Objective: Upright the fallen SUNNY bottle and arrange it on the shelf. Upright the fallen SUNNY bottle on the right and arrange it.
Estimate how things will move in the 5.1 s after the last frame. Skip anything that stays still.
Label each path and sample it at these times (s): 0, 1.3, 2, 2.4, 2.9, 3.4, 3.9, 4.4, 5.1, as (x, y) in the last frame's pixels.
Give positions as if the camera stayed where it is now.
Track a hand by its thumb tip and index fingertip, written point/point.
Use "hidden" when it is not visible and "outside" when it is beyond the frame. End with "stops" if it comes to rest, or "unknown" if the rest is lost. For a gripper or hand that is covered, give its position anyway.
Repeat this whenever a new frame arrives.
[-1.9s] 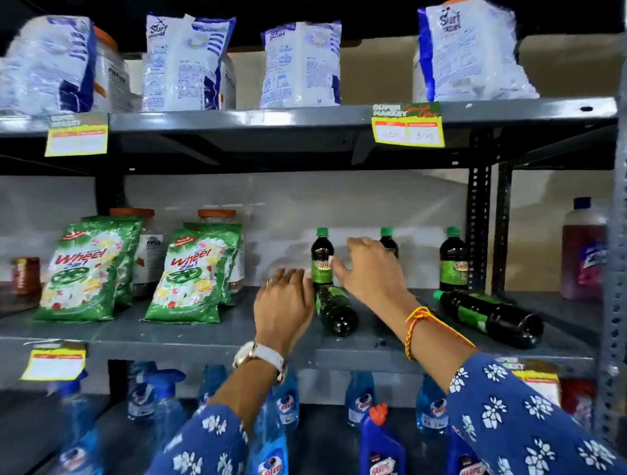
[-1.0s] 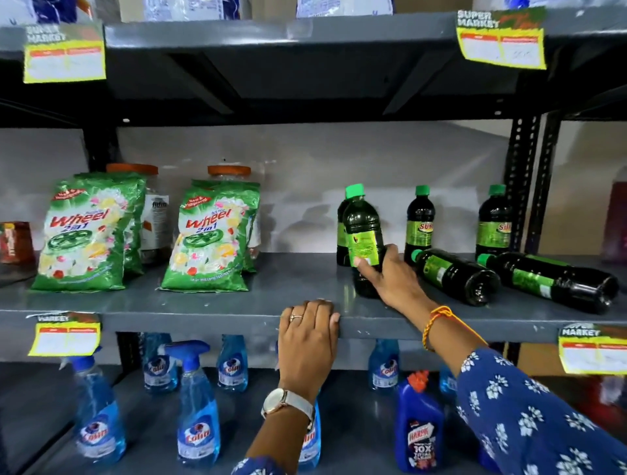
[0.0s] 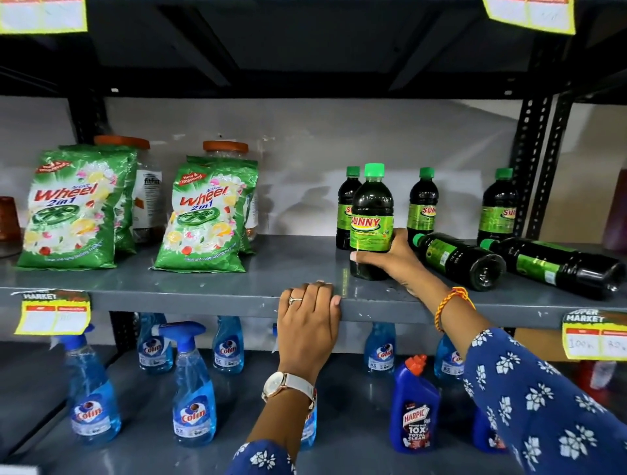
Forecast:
dark SUNNY bottle with green cap: (458, 260) (458, 260) (447, 258) (448, 249) (471, 225) (460, 225) (461, 224) (466, 227) (486, 233)
left hand: (330, 292)/(325, 295) (332, 295)/(326, 301) (376, 292)/(370, 280) (447, 288)/(436, 302) (449, 287)/(438, 297) stops
right hand: (353, 256)/(382, 234) (361, 274)/(372, 249) (433, 231)/(455, 223) (446, 254)/(458, 243) (463, 246)/(485, 236) (455, 259)/(478, 232) (456, 260)/(467, 239) (464, 267)/(462, 249) (483, 278)/(480, 256)

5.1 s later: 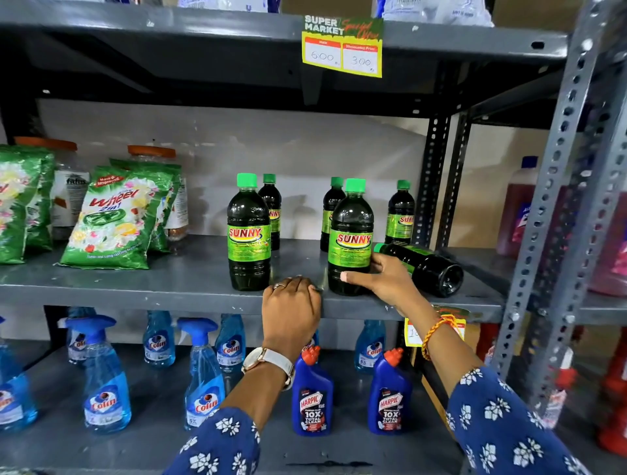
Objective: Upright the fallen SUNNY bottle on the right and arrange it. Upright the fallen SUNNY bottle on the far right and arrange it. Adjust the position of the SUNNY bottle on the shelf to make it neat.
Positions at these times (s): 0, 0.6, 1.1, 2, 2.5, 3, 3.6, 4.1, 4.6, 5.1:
dark SUNNY bottle with green cap: (420, 267) (417, 262) (413, 245) (420, 232) (421, 231) (428, 235) (439, 240) (441, 240) (441, 241) (445, 243)
left hand: (309, 286)/(309, 292) (335, 290)/(331, 278) (417, 287)/(407, 299) (412, 288)/(409, 302) (411, 290)/(411, 294) (411, 291)/(409, 302) (409, 291)/(405, 310) (410, 291)/(406, 307) (411, 292)/(407, 306) (392, 281)/(389, 255)
right hand: (341, 276)/(348, 258) (383, 239)/(400, 230) (409, 248)/(434, 247) (411, 260)/(433, 242) (413, 259)/(431, 241) (420, 265)/(432, 242) (434, 271)/(440, 250) (433, 273)/(442, 249) (433, 272)/(437, 250) (438, 269)/(471, 238)

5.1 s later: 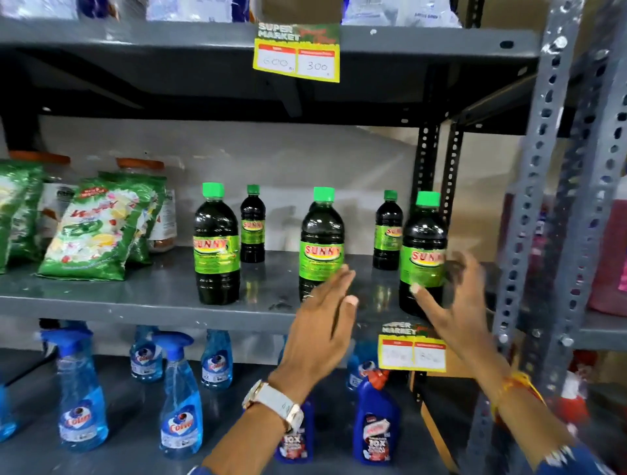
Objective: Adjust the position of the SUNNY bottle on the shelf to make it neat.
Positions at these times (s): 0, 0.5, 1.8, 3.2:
left hand: (354, 295)/(355, 268) (235, 269)/(175, 243) (233, 269)/(180, 245) (341, 293)/(295, 266)
right hand: (410, 283)/(449, 250) (290, 278)/(329, 246) (291, 275)/(341, 241) (398, 305)/(430, 276)

